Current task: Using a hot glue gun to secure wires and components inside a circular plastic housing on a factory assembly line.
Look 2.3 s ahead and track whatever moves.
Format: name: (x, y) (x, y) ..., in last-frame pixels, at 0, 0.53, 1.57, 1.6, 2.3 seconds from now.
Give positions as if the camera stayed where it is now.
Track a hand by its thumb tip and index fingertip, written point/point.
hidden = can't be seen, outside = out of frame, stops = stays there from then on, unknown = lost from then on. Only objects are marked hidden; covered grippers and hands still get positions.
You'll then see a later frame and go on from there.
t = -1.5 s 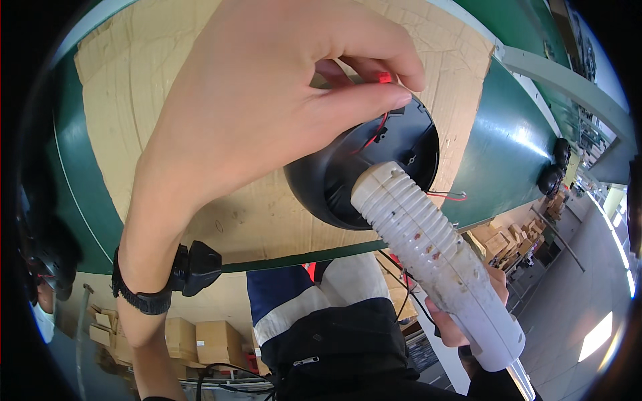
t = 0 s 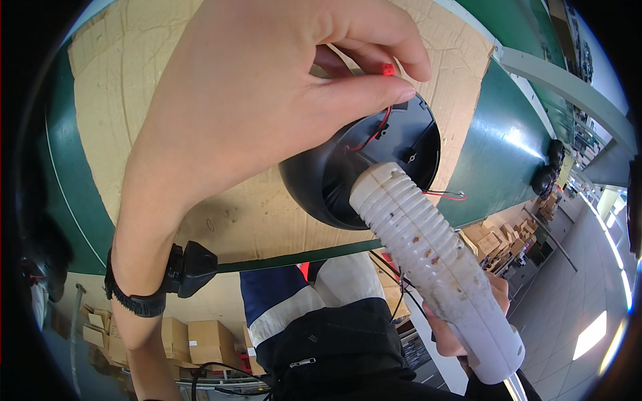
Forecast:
white hot glue gun: (437, 267) (440, 267) (433, 273) (430, 270) (473, 267)
red wire with red connector: (386, 116) hidden (316, 172) (315, 173) (336, 191)
left hand: (417, 83)/(433, 68) (286, 184)/(326, 150) (259, 192)/(281, 169) (258, 193)/(280, 171) (329, 319)/(319, 311)
right hand: (425, 311)/(429, 282) (420, 301)/(431, 273) (422, 304)/(431, 276) (421, 304)/(430, 276) (443, 304)/(448, 275)

